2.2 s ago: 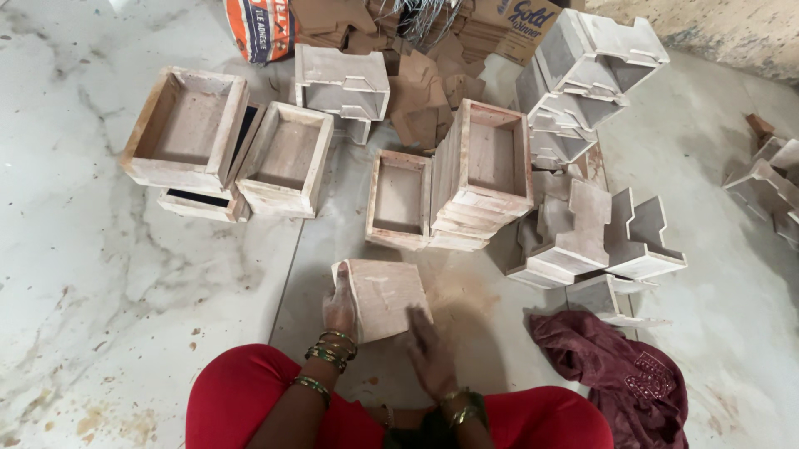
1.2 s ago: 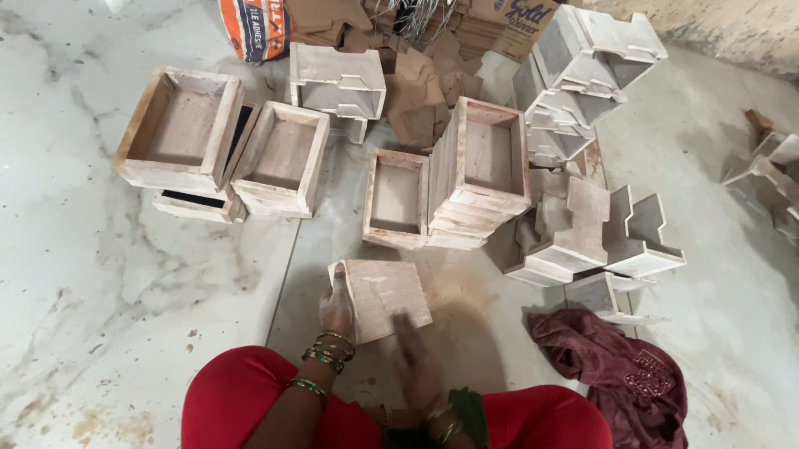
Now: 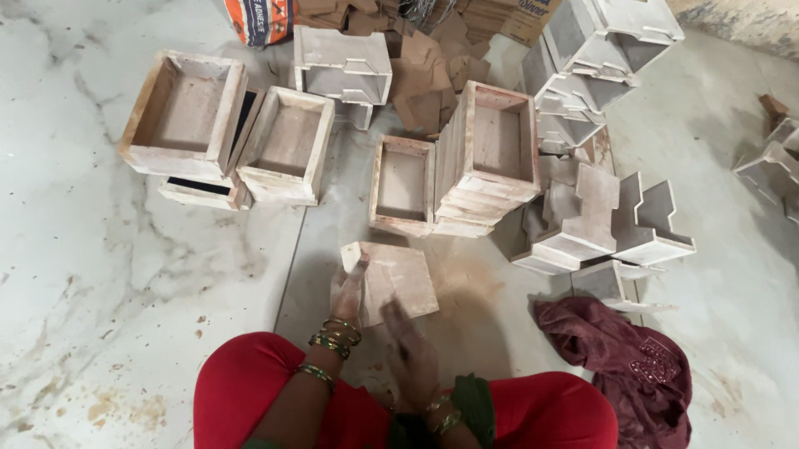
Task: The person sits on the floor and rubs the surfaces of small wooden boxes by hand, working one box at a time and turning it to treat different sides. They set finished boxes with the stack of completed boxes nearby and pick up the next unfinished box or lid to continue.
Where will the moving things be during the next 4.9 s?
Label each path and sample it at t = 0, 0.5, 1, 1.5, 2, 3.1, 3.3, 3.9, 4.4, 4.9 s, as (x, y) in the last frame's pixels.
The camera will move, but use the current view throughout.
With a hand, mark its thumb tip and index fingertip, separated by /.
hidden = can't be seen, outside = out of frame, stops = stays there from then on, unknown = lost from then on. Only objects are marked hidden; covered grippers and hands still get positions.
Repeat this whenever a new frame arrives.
dark sandpaper piece: (392, 314) (406, 310) (420, 311) (427, 317) (429, 322) (409, 320) (424, 315) (434, 314) (431, 311) (426, 307)
right hand: (396, 351)/(390, 310) (401, 336)/(398, 300) (410, 329)/(411, 292) (417, 330)/(419, 295) (417, 335)/(421, 301) (405, 349)/(406, 311) (418, 334)/(419, 297) (424, 322)/(428, 293) (422, 321)/(425, 291) (420, 318)/(422, 288)

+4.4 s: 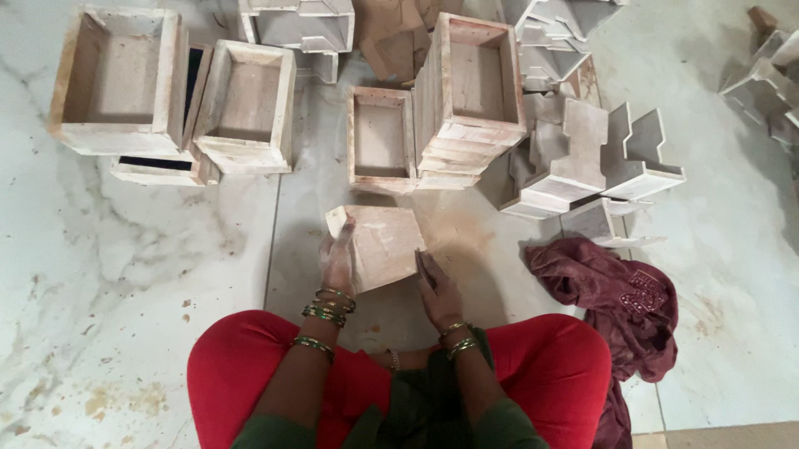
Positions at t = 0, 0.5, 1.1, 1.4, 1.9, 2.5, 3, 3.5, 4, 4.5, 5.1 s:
dark sandpaper piece: (423, 267) (417, 264) (422, 265) (382, 272) (376, 273) (391, 269) (384, 272) (378, 271) (370, 271) (379, 269) (371, 263)
left hand: (349, 218)/(351, 220) (338, 219)/(346, 218) (342, 220)/(349, 224) (339, 225)/(344, 226) (340, 225)/(348, 224) (338, 225)/(346, 228) (344, 224)/(350, 227) (348, 224)/(358, 228) (349, 225)/(358, 232) (354, 223)/(368, 227) (350, 224)/(363, 226)
right hand: (416, 278)/(415, 249) (413, 275)/(412, 246) (419, 267)/(416, 251) (388, 291)/(385, 264) (382, 296)/(376, 271) (389, 285)/(389, 260) (388, 291)/(384, 267) (385, 293)/(379, 267) (382, 295)/(378, 269) (391, 288)/(387, 264) (382, 282)/(376, 257)

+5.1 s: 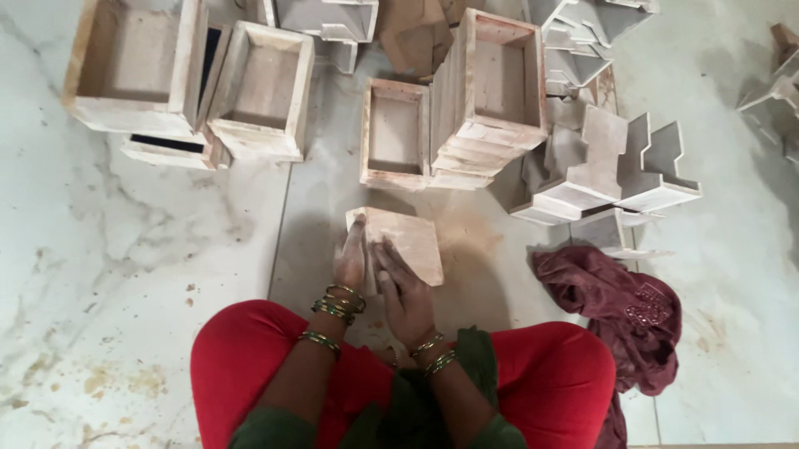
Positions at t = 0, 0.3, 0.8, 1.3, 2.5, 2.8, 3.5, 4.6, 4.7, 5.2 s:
dark sandpaper piece: (377, 258) (431, 255) (426, 250) (433, 253) (428, 250) (392, 254) (432, 251) (405, 239) (382, 243) (386, 247)
right hand: (386, 278)/(382, 253) (430, 252)/(432, 238) (425, 249)/(424, 231) (432, 251)/(433, 234) (427, 250)/(427, 232) (396, 261)/(396, 239) (430, 252)/(434, 235) (402, 247)/(405, 222) (389, 266)/(392, 234) (393, 264)/(397, 234)

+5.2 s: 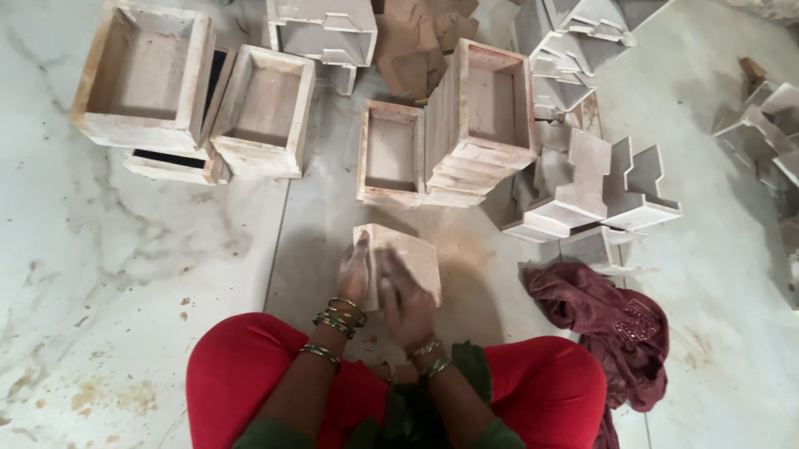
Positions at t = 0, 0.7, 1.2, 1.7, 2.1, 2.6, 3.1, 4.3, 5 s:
dark sandpaper piece: (381, 263) (380, 256) (388, 296) (399, 282) (391, 297) (412, 297) (419, 295) (397, 278) (370, 289)
left hand: (362, 231)/(377, 235) (363, 234)/(377, 236) (364, 233)/(372, 236) (359, 234)/(368, 238) (359, 232)/(366, 232) (358, 233)/(366, 234) (347, 228)/(357, 229) (348, 230)/(357, 233) (348, 232)/(357, 236)
right hand: (387, 279)/(392, 250) (383, 270)/(384, 242) (392, 314)/(390, 284) (398, 296)/(398, 270) (393, 318)/(390, 288) (411, 305)/(412, 279) (409, 301)/(417, 275) (400, 289)/(397, 265) (381, 310)/(376, 283)

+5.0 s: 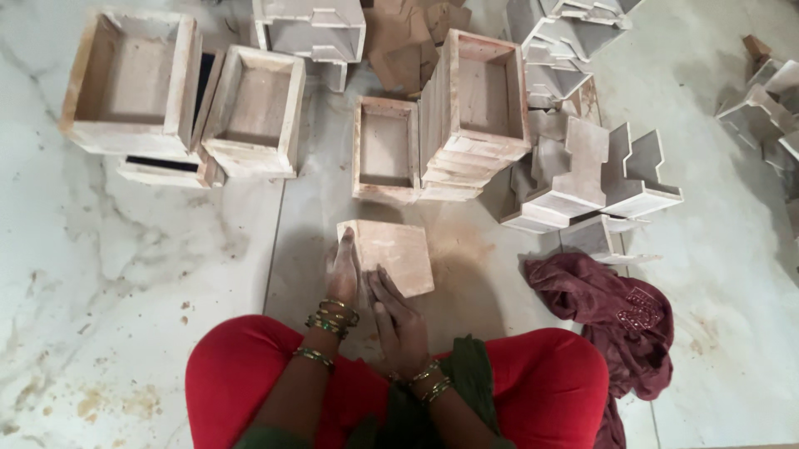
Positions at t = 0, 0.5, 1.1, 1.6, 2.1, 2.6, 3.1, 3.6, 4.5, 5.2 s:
dark sandpaper piece: (371, 286) (371, 277) (373, 279) (372, 280) (370, 264) (383, 263) (393, 257) (402, 250) (425, 259) (410, 268)
left hand: (346, 230)/(357, 233) (350, 230)/(364, 233) (353, 233)/(366, 237) (356, 231)/(373, 236) (357, 230)/(372, 237) (357, 232)/(369, 235) (361, 234)/(374, 239) (365, 234)/(374, 241) (361, 234)/(366, 240) (352, 237)/(362, 245)
right hand: (382, 306)/(377, 280) (385, 297)/(381, 271) (383, 300)/(381, 274) (384, 303)/(381, 276) (383, 286)/(382, 262) (393, 284)/(391, 259) (400, 270)/(400, 248) (404, 261)/(404, 241) (425, 259)/(426, 244) (411, 282)/(417, 256)

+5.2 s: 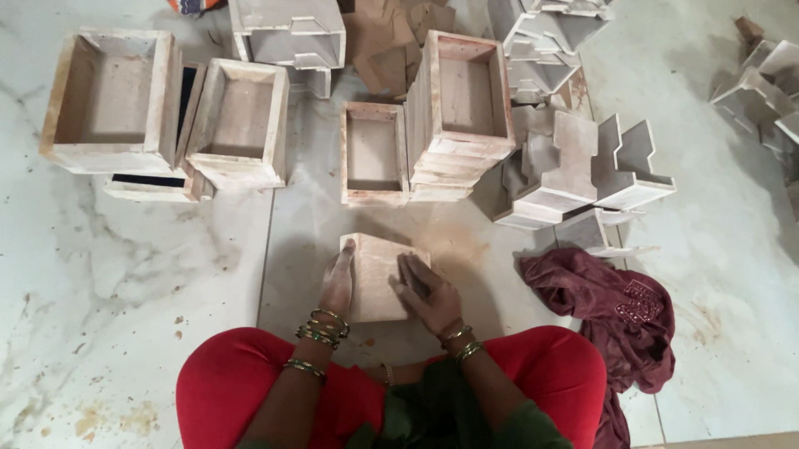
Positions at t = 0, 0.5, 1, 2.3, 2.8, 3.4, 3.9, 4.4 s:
dark sandpaper piece: (407, 271) (412, 264) (404, 264) (412, 263) (414, 262) stops
right hand: (409, 285)/(413, 258) (407, 277)/(414, 255) (404, 271)/(408, 247) (412, 272)/(415, 249) (417, 267)/(414, 248) (418, 270)/(427, 245) (416, 271)/(420, 247) (414, 270)/(420, 248)

